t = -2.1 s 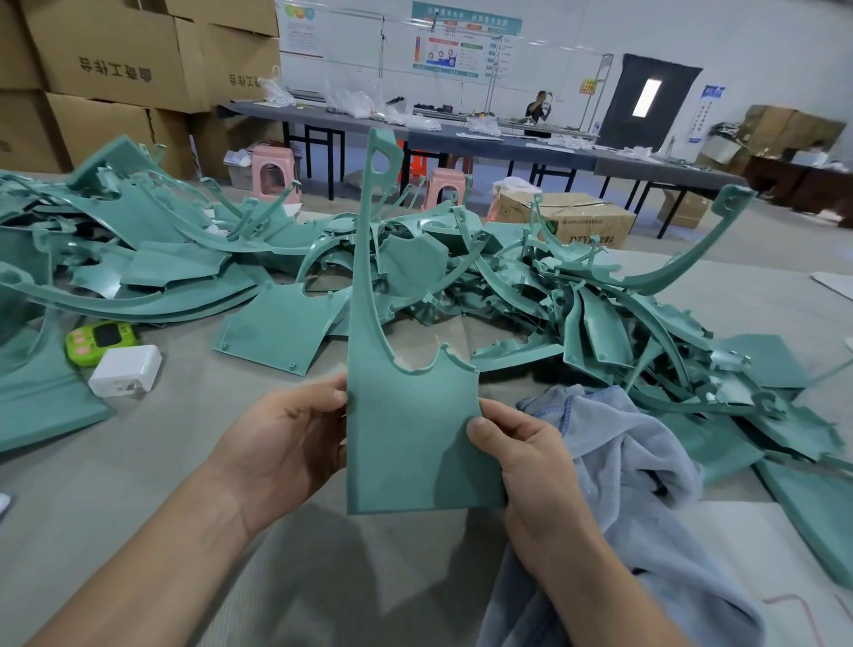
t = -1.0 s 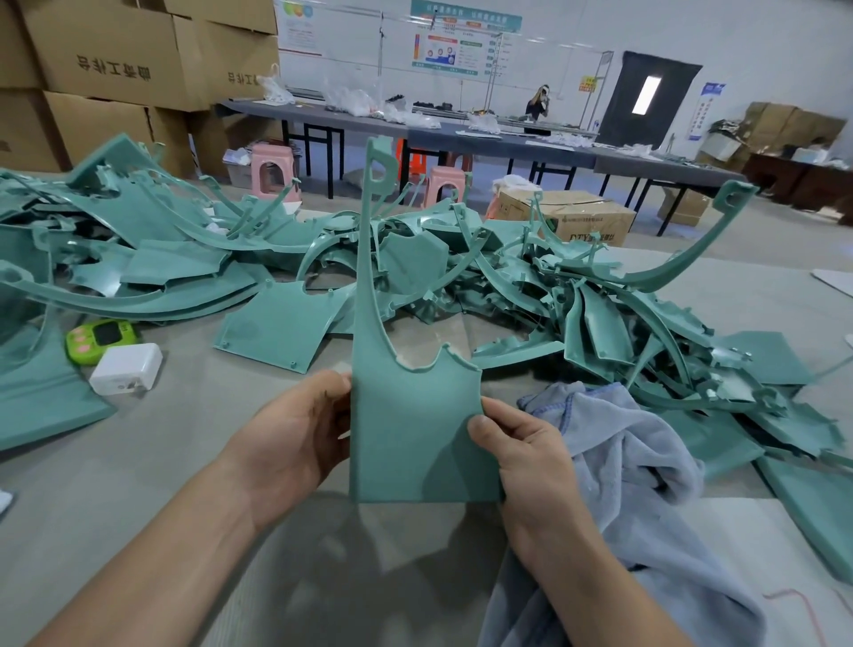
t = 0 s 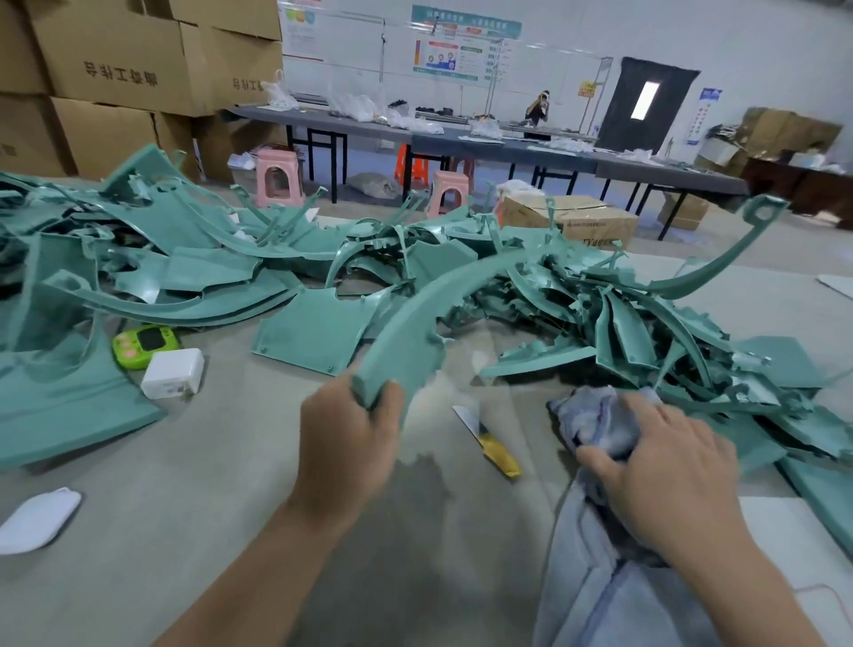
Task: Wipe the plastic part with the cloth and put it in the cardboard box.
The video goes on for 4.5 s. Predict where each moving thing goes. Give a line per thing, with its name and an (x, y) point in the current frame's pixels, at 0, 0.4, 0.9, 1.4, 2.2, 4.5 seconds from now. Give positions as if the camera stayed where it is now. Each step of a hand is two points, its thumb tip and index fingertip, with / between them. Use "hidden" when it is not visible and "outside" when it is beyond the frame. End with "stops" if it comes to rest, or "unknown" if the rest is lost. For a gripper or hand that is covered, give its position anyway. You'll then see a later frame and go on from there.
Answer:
green plastic part with curved arm: (413, 340) (458, 368) (457, 401) (444, 370) (423, 360) (463, 389)
blue-grey cloth: (606, 527) (532, 417) (515, 467) (577, 430) (561, 462) (591, 468)
left hand: (385, 389)/(371, 418) (431, 407)/(436, 389) (426, 438)/(450, 381) (417, 403)/(420, 389) (369, 363)/(399, 417) (444, 383)/(474, 376)
right hand: (581, 448)/(615, 411) (535, 330)/(515, 354) (487, 327)/(475, 325) (653, 327)/(634, 352) (388, 443)/(371, 416) (520, 339)/(490, 364)

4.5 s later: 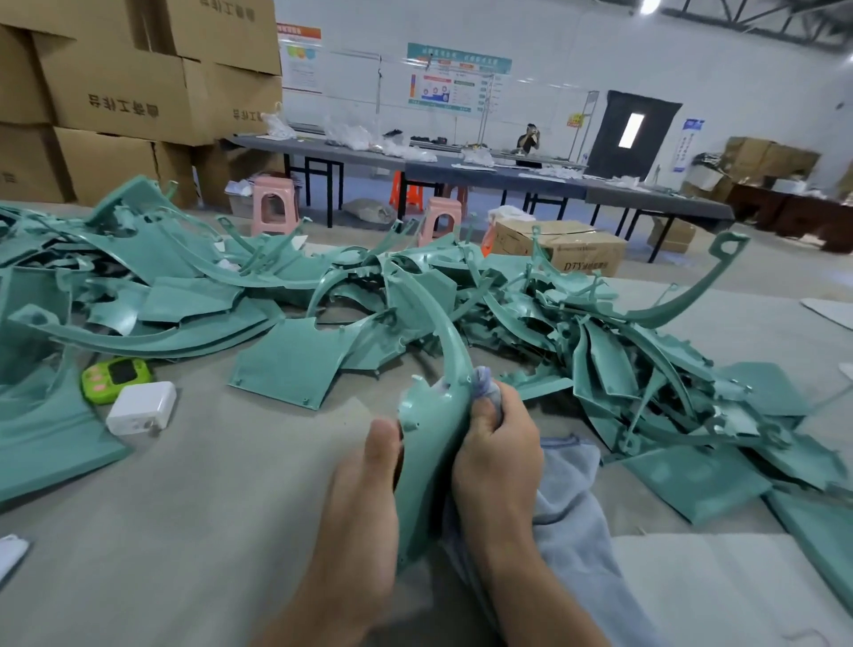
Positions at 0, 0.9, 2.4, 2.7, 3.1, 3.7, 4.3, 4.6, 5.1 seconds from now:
green plastic part with curved arm: (429, 427) (406, 441) (322, 384) (341, 407) (416, 431) outside hidden hidden hidden
blue-grey cloth: (566, 507) (567, 535) (500, 497) (564, 524) outside stops
left hand: (409, 421)/(443, 412) (379, 470)/(358, 480) (297, 387)/(325, 403) (294, 379)/(305, 379) (367, 387)/(394, 401) unknown
right hand: (492, 373)/(464, 398) (467, 375)/(463, 337) (339, 505)/(319, 503) (457, 447)/(435, 444) (517, 468)/(462, 484) unknown

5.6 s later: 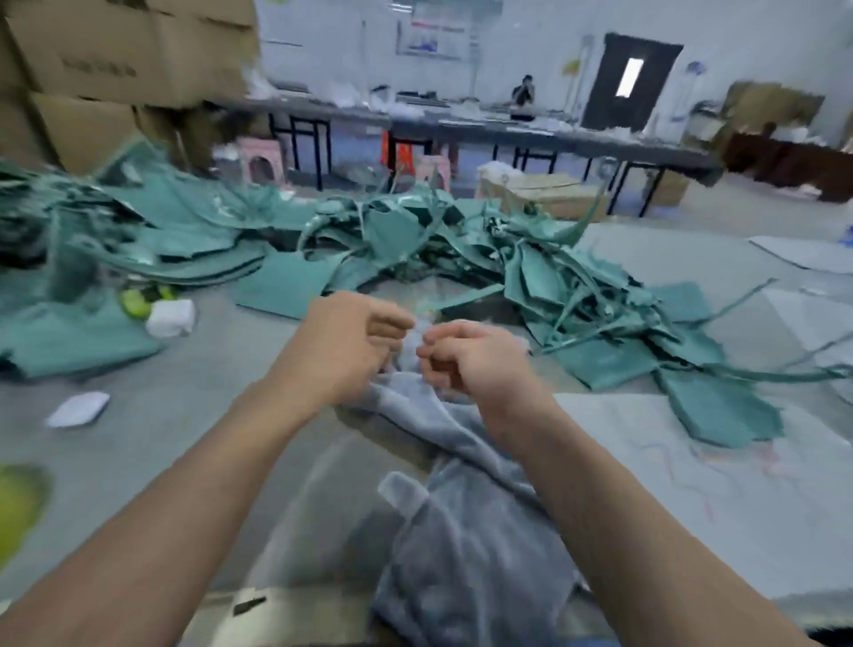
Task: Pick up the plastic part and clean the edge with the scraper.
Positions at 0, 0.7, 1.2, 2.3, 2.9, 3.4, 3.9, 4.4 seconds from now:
green plastic part with curved arm: (287, 283) (299, 276) (316, 284) (312, 272) (344, 283) (354, 314) (373, 313) (368, 310)
yellow-handled scraper: hidden hidden hidden (415, 343) (458, 297) (404, 315) (452, 283) (428, 298)
left hand: (384, 358)/(412, 338) (314, 322)/(296, 288) (320, 328)/(311, 282) (300, 302)/(304, 251) (317, 320)/(331, 273) (332, 343)/(352, 292) (334, 346)/(358, 299) (309, 342)/(352, 292)
right hand: (433, 357)/(428, 348) (346, 282)/(362, 254) (379, 282)/(372, 293) (426, 314)/(427, 324) (459, 317)/(462, 322) (414, 318)/(413, 344) (456, 293)/(453, 314) (434, 306)/(433, 332)

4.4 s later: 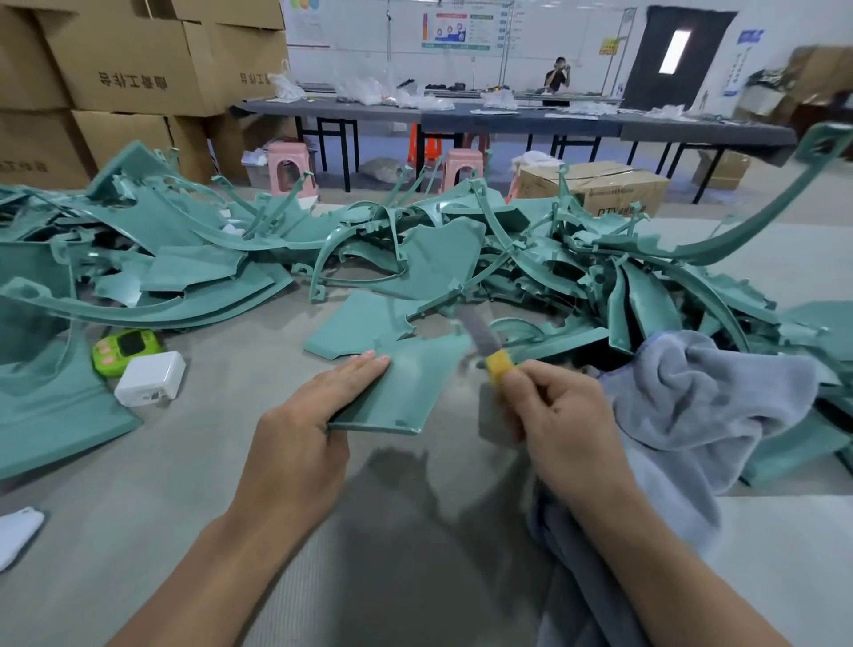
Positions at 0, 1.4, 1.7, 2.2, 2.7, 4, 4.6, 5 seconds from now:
green plastic part with curved arm: (407, 380) (374, 418) (373, 418) (367, 415) (370, 410) (466, 439) (425, 410) (425, 399)
yellow-handled scraper: (494, 356) (482, 380) (497, 373) (559, 347) (502, 375) (504, 366) (518, 353) (501, 377)
left hand: (324, 423)/(382, 354) (345, 423)/(366, 397) (349, 427)/(366, 402) (344, 424)/(361, 398) (345, 418)/(361, 392) (352, 454)/(399, 352) (369, 434)/(413, 396) (389, 419)/(414, 392)
right hand: (504, 369)/(505, 408) (499, 389)/(510, 419) (512, 386)/(521, 418) (572, 362)/(579, 399) (521, 383)/(527, 408) (501, 384)/(487, 397) (514, 372)/(498, 382) (512, 390)/(524, 432)

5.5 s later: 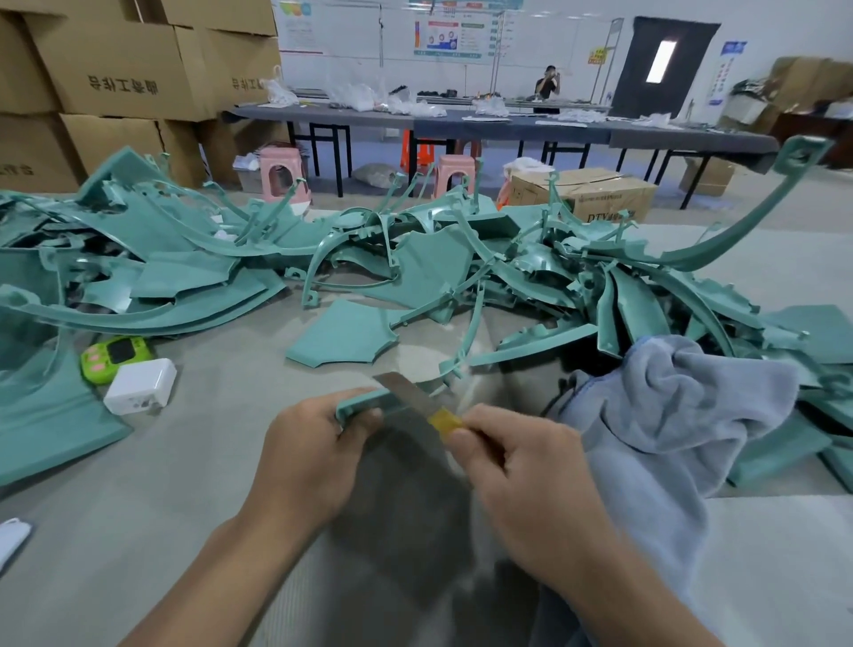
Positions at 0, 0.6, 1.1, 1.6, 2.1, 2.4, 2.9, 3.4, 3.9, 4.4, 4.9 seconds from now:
green plastic part with curved arm: (380, 400) (386, 407) (390, 408) (397, 421) (390, 415) (378, 395) (317, 356) (307, 337) (364, 394) stops
yellow-handled scraper: (435, 414) (523, 357) (481, 395) (473, 408) (475, 407) (490, 392) (488, 382) (495, 372) (457, 402) (454, 401) (447, 410)
left hand: (371, 409)/(383, 399) (357, 416)/(388, 393) (348, 418)/(383, 399) (356, 447)/(389, 419) (349, 434)/(380, 397) (351, 412)/(351, 397) (268, 342)/(279, 330) (277, 360)/(284, 343) (363, 441)/(370, 403) (356, 430)/(364, 396) (359, 421)/(362, 395)
right hand: (449, 430)/(471, 464) (528, 379)/(524, 412) (490, 409)/(489, 440) (487, 418)/(490, 449) (487, 410)/(489, 441) (495, 408)/(493, 433) (494, 398)/(490, 428) (497, 393)/(484, 417) (467, 413)/(454, 440) (460, 412)/(457, 446) (454, 420)/(448, 455)

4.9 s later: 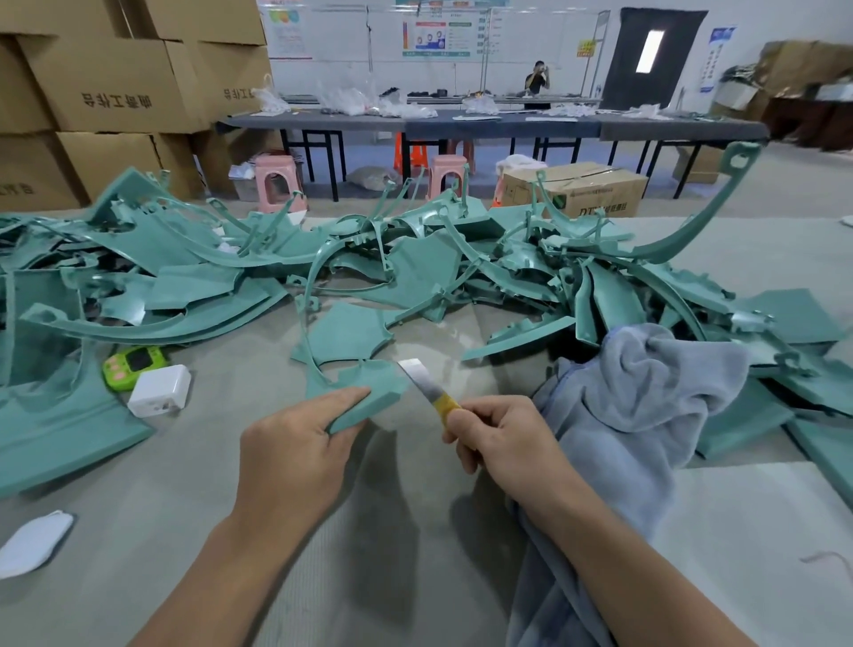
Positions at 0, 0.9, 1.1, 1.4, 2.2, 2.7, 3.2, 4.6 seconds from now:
green plastic part with curved arm: (360, 390) (366, 392) (372, 395) (377, 404) (413, 410) (379, 391) (388, 388) (421, 404)
yellow-handled scraper: (439, 399) (446, 396) (443, 399) (452, 384) (501, 357) (415, 395) (471, 389) (508, 373)
left hand: (361, 412)/(362, 389) (365, 422)/(370, 397) (375, 420)/(374, 399) (379, 439)/(385, 410) (401, 411)/(392, 404) (370, 385)/(366, 408) (373, 390)/(364, 402) (381, 406)/(416, 405)
right hand: (445, 408)/(441, 439) (453, 405)/(451, 436) (449, 406)/(445, 438) (447, 405)/(439, 426) (496, 375)/(488, 386) (429, 401)/(413, 429) (481, 393)/(467, 437) (496, 386)/(474, 395)

